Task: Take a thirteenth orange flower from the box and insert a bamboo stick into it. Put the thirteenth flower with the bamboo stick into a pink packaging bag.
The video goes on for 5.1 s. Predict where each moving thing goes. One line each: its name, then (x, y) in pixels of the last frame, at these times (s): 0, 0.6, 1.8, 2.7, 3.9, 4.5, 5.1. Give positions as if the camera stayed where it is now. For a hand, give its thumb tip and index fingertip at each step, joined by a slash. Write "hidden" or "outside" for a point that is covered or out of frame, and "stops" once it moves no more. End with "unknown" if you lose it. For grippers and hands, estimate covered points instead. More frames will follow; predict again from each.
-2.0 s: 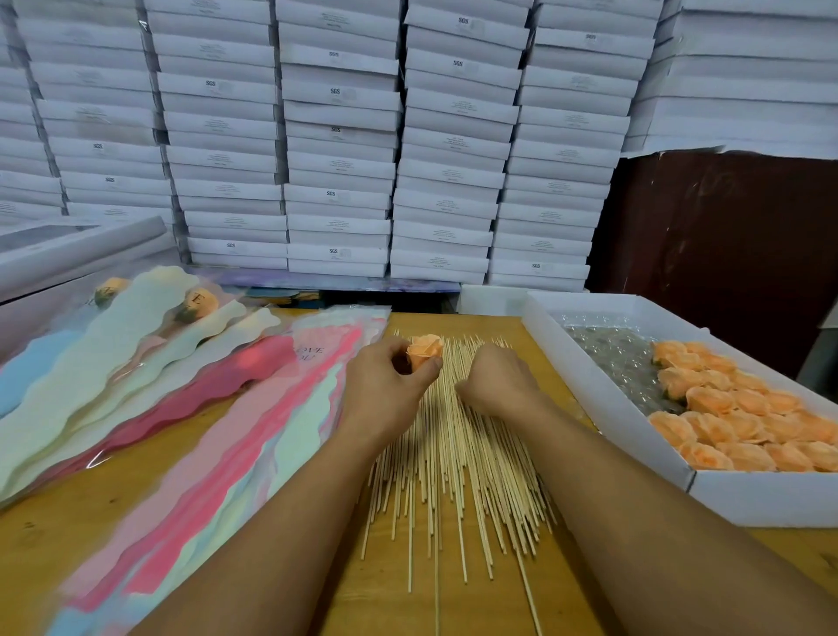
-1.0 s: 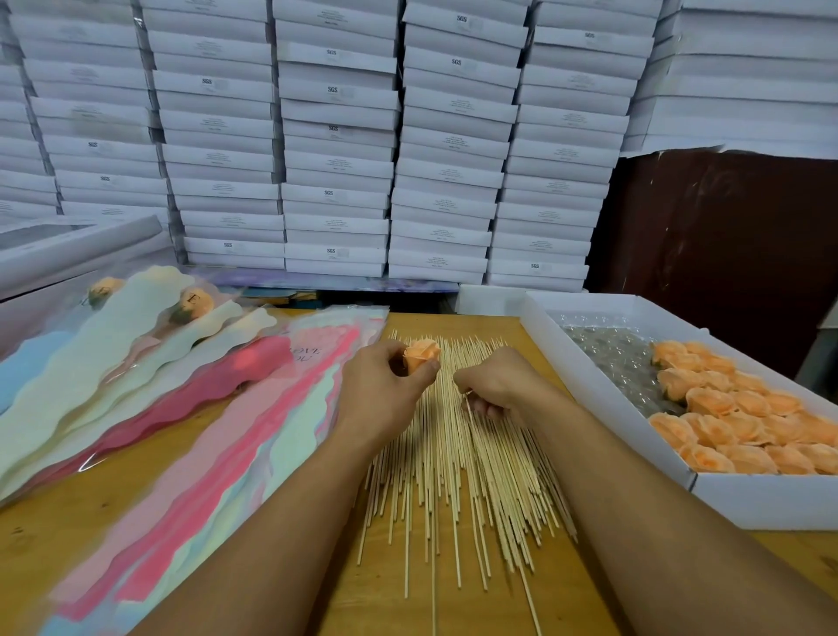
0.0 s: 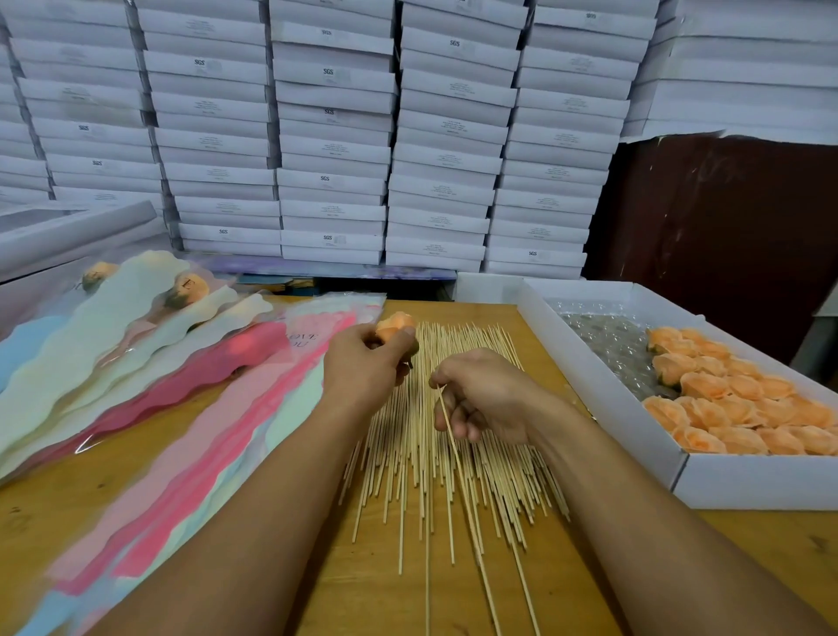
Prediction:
orange artificial flower: (395, 328) (384, 326) (390, 325) (392, 327) (394, 329) (410, 323) (413, 326)
thin bamboo stick: (467, 509) (471, 495) (463, 500) (468, 498) (452, 504) (451, 495) (451, 496)
left hand: (408, 328)/(406, 344) (388, 317)/(395, 335) (386, 310)/(397, 329) (392, 314)/(399, 331) (389, 309)/(400, 336) (394, 358)/(389, 364) (312, 341)/(316, 353)
right hand: (438, 379)/(428, 386) (430, 396)/(433, 408) (417, 398)/(417, 409) (419, 397)/(416, 410) (405, 399)/(406, 409) (421, 381)/(414, 389) (418, 384)/(414, 392)

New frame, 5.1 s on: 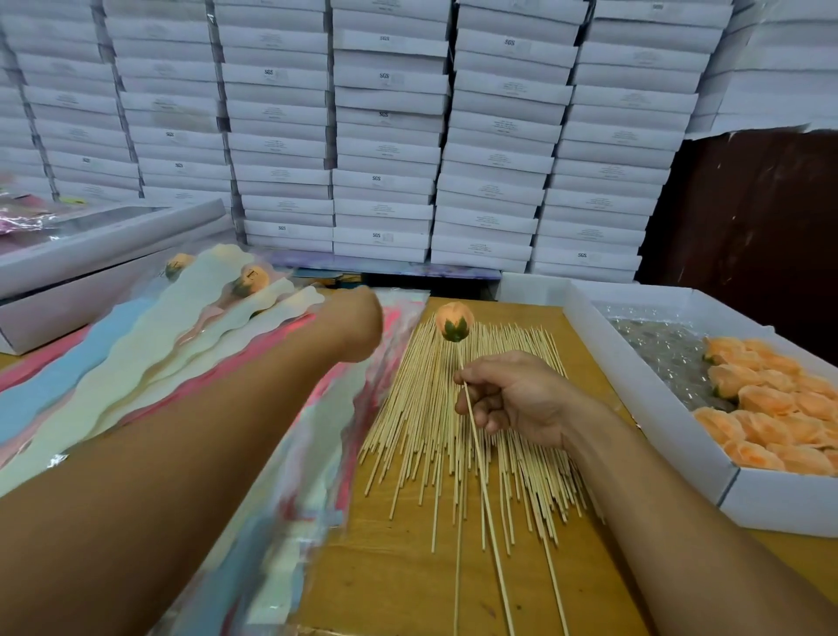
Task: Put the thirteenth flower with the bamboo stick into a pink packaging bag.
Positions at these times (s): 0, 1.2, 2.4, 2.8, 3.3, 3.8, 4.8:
orange artificial flower: (454, 321) (452, 324) (460, 324) (457, 320) (461, 313) (427, 320) (492, 263)
thin bamboo stick: (484, 488) (482, 486) (490, 486) (489, 485) (487, 485) (490, 488) (470, 397)
light pink LOVE YOU packaging bag: (263, 408) (263, 408) (325, 459) (338, 463) (414, 489) (424, 494) (389, 498)
left hand: (359, 331)/(362, 343) (352, 359)/(348, 355) (387, 383)/(358, 363) (403, 359)/(395, 365) (439, 395)/(449, 393) (429, 379)/(440, 387) (424, 411)/(432, 411)
right hand: (457, 377)/(453, 385) (458, 379)/(452, 388) (470, 374)/(455, 373) (466, 374)/(452, 375) (467, 369)/(456, 368) (449, 380)/(436, 384) (481, 298)/(477, 303)

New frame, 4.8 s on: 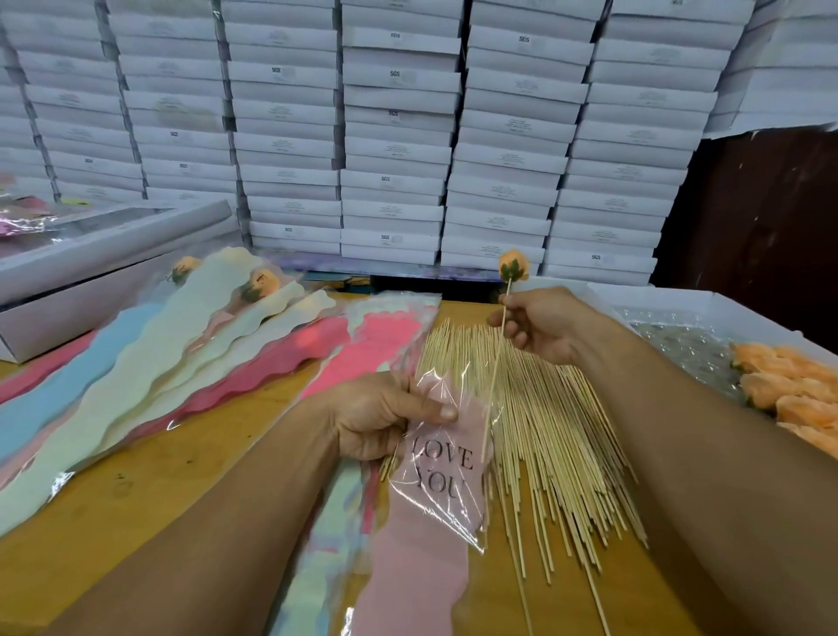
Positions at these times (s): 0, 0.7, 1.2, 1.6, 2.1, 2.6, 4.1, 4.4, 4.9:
orange artificial flower: (513, 266) (541, 241) (509, 239) (487, 240) (472, 273) (481, 277) (473, 346) (470, 335) (463, 348)
thin bamboo stick: (491, 407) (481, 360) (472, 355) (456, 379) (439, 430) (444, 435) (434, 504) (440, 498) (420, 507)
light pink LOVE YOU packaging bag: (427, 527) (423, 528) (426, 528) (435, 519) (437, 509) (431, 507) (431, 513) (441, 509) (424, 511)
left hand: (449, 424)/(458, 424) (450, 432)/(466, 429) (448, 421)/(456, 421) (450, 412)/(463, 413) (447, 388)/(465, 387) (456, 395)/(476, 370) (463, 372)/(455, 375) (464, 349)/(470, 372) (432, 336)/(459, 359)
right hand: (502, 303)/(498, 308) (528, 274)/(516, 278) (497, 282)/(490, 289) (474, 291)/(466, 301) (446, 335)/(447, 350) (456, 320)/(446, 342) (469, 325)/(471, 337) (472, 320)/(471, 324) (473, 324)/(469, 336)

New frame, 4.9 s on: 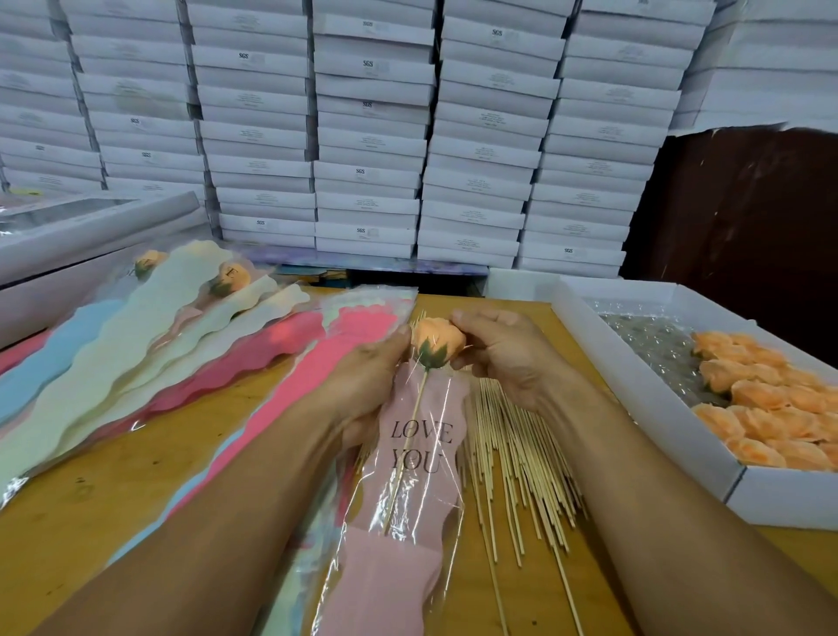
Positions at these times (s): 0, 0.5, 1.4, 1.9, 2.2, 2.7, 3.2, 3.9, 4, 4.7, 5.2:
orange artificial flower: (437, 341) (421, 328) (412, 334) (425, 346) (426, 350) (423, 367) (428, 362) (403, 358) (390, 347) (351, 327) (359, 322)
thin bamboo stick: (395, 498) (391, 500) (442, 493) (404, 512) (407, 517) (437, 519) (444, 510) (367, 507) (352, 497) (357, 473) (365, 466)
light pink LOVE YOU packaging bag: (399, 502) (396, 502) (461, 501) (415, 508) (418, 515) (445, 506) (451, 495) (380, 489) (368, 481) (372, 479) (384, 476)
left hand: (407, 329)/(434, 351) (408, 323)/(410, 377) (427, 345)/(424, 324) (432, 347)/(439, 336) (434, 356)/(436, 338) (426, 340)/(426, 348) (427, 344)/(422, 346) (402, 334)/(410, 342) (384, 323)/(393, 334) (338, 296)/(345, 315) (337, 287)/(349, 309)
right hand: (447, 316)/(443, 328) (439, 333)/(432, 312) (449, 325)/(440, 343) (460, 307)/(456, 359) (458, 303)/(443, 376) (442, 320)/(433, 349) (446, 344)/(443, 339) (423, 329)/(417, 362) (412, 351)/(405, 393) (362, 510)/(363, 511) (365, 515)/(373, 516)

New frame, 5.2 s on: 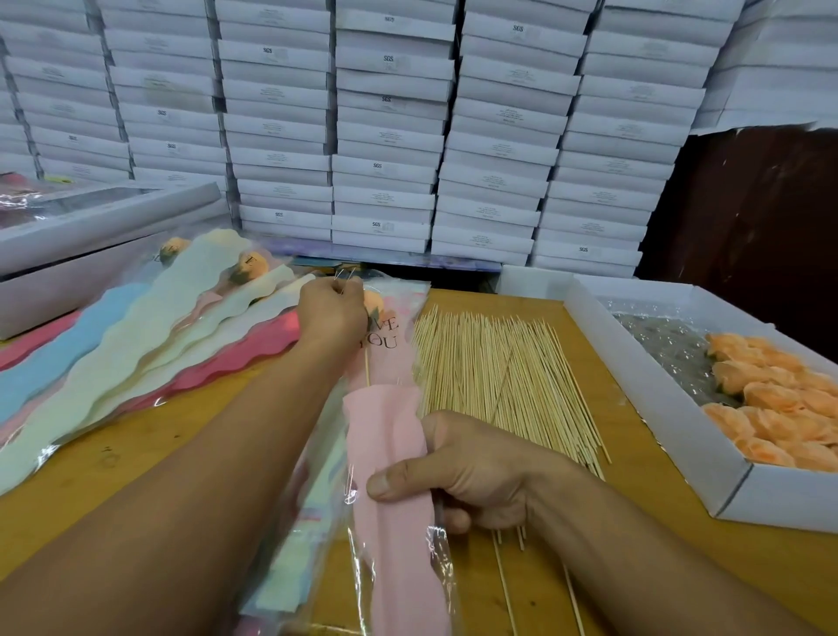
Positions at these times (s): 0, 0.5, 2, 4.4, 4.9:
orange artificial flower: (372, 309) (393, 317) (487, 279) hidden (221, 234)
thin bamboo stick: (373, 449) (399, 448) (448, 414) hidden (136, 327)
light pink LOVE YOU packaging bag: (392, 459) (412, 449) (448, 417) hidden (137, 329)
left hand: (351, 276)/(362, 298) (374, 272)/(364, 305) (443, 435)/(431, 450) unknown
right hand: (372, 492)/(380, 492) (386, 466)/(391, 470) (419, 407)/(420, 413) (452, 367)/(427, 398) (449, 370)/(426, 401)

